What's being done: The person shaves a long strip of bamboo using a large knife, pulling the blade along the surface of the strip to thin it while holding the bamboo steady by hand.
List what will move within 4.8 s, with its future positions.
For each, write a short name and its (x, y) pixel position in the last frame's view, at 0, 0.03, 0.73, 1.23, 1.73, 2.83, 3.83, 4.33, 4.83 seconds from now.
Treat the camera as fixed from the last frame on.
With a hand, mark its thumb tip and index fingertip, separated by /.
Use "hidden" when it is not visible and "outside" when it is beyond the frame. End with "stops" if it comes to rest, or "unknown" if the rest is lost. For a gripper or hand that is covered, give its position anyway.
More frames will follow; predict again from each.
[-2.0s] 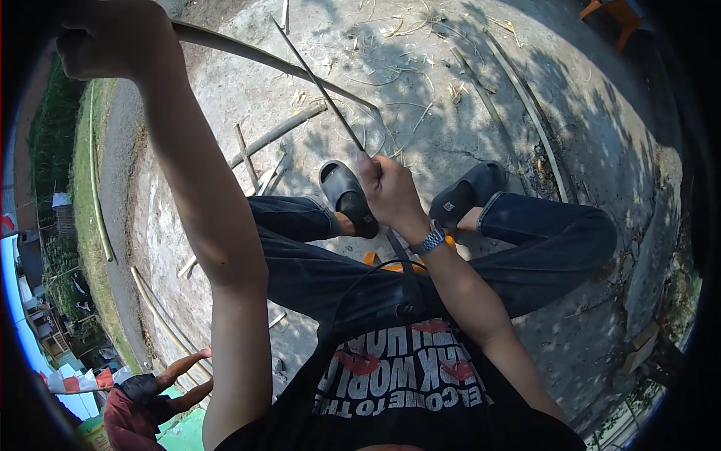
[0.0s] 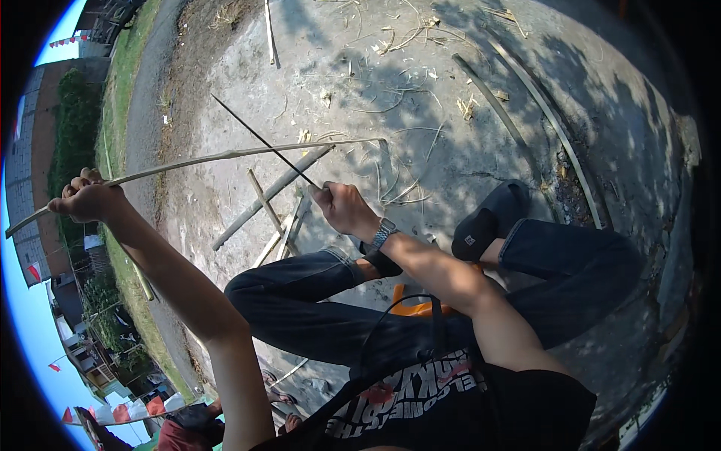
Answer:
long bamboo strip: (197, 160) (196, 162) (184, 180) (180, 196) (152, 197) (149, 230) (147, 238) (149, 207) (164, 199)
large knife (machete): (282, 157) (282, 157) (384, 151) (396, 163) (330, 177) (357, 193) (297, 173) (274, 178) (241, 182)
left hand: (51, 204)/(76, 189) (51, 206)/(76, 192) (65, 241)/(95, 218) (65, 241)/(94, 221) (52, 242)/(86, 216) (59, 276)/(95, 247) (62, 302)/(85, 260) (35, 280)/(71, 218) (56, 283)/(81, 243)
right hand: (315, 189)/(330, 197) (320, 189)/(335, 198) (387, 168)/(399, 180) (401, 174)/(408, 187) (349, 189)/(349, 224) (357, 192)/(349, 224) (343, 217)/(366, 238) (319, 217)/(341, 230) (290, 215)/(314, 222)

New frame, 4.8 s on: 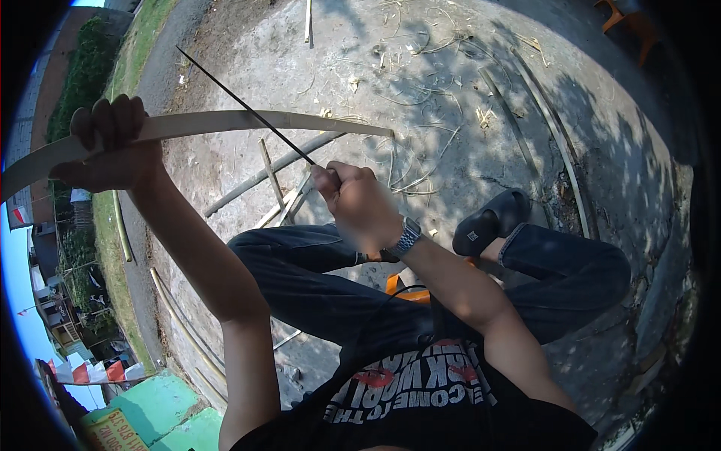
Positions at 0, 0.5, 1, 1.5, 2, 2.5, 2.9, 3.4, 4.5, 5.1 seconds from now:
long bamboo strip: (203, 122) (207, 135) (208, 148) (206, 153) (191, 155) (179, 167) (180, 173) (198, 161) (204, 128) (193, 166)
large knife (machete): (276, 132) (414, 157) (412, 165) (407, 160) (370, 155) (366, 156) (339, 160) (315, 156) (417, 166) (392, 133)
left hand: (53, 180)/(96, 144) (65, 188)/(102, 160) (76, 212)/(108, 177) (80, 216)/(113, 190) (76, 221)/(115, 188) (79, 213)/(122, 185) (74, 208)/(114, 186) (73, 183)/(109, 182) (75, 142)/(117, 127) (85, 215)/(108, 168)
right hand: (320, 172)/(338, 187) (418, 180)/(420, 195) (417, 169)/(411, 184) (400, 166)/(395, 182) (370, 168)/(369, 188) (365, 166)/(364, 186) (357, 177)/(361, 198) (352, 193)/(365, 191) (415, 184)/(423, 180) (418, 165)/(425, 163)

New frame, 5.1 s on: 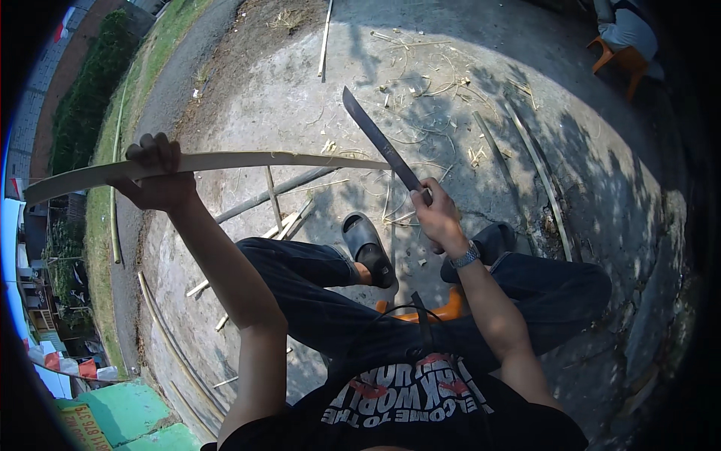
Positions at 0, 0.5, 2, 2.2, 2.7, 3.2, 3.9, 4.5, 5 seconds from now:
long bamboo strip: (220, 160) (215, 167) (483, 90) (515, 57) (225, 112) (260, 139) (321, 117) (272, 129) (262, 142)
large knife (machete): (394, 160) (309, 191) (493, 67) (501, 39) (394, 165) (423, 190) (412, 186) (332, 163) (376, 172)
left hand: (107, 180)/(141, 142) (108, 200)/(155, 172) (341, 148)/(370, 125) (395, 141)/(402, 139) (235, 100)/(239, 98) (171, 126)/(226, 99) (138, 91)/(216, 77) (119, 129)/(179, 110) (118, 149)/(172, 129)
right hand: (415, 190)/(421, 189) (328, 225)/(326, 240) (456, 90)/(460, 98) (468, 94)/(480, 84) (405, 210)/(415, 200) (420, 223)/(424, 226) (410, 201)/(413, 220) (358, 201)/(366, 209) (383, 201)/(390, 209)

